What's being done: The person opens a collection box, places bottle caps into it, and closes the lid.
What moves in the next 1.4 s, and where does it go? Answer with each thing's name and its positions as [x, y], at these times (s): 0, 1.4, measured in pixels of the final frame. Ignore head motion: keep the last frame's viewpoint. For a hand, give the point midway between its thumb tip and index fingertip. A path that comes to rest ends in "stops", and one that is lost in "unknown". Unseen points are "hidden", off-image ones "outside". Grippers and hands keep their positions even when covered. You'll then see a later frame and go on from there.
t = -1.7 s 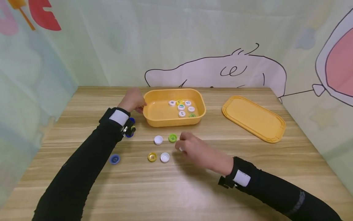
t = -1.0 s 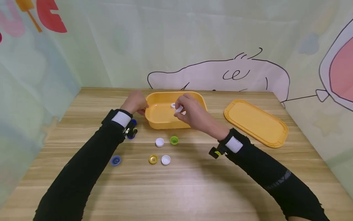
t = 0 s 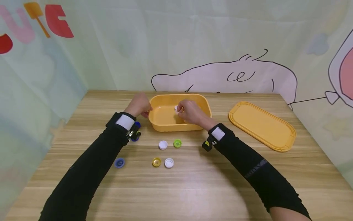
right hand: [182, 113] [177, 104]

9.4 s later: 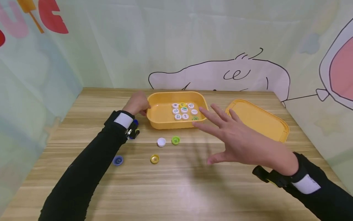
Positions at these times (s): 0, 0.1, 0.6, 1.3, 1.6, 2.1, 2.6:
green bottle cap: [175, 141] [175, 141] [175, 141] [174, 140] [173, 140] [173, 128] [169, 111]
right hand: [203, 144] [202, 149] [188, 153] [174, 141] [174, 141] [171, 131] [170, 115]

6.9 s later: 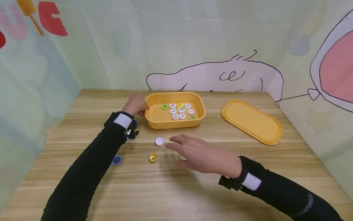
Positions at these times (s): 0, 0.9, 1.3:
right hand: [175, 155] [157, 144] [156, 142]

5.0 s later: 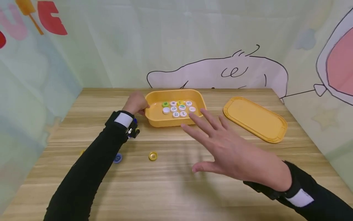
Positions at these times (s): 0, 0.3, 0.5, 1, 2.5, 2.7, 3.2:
gold bottle cap: [153, 156] [153, 156] [153, 156] [153, 156] [151, 140] [153, 125] [166, 103]
right hand: [191, 147] [184, 165] [176, 170] [155, 162] [155, 139] [158, 127] [167, 104]

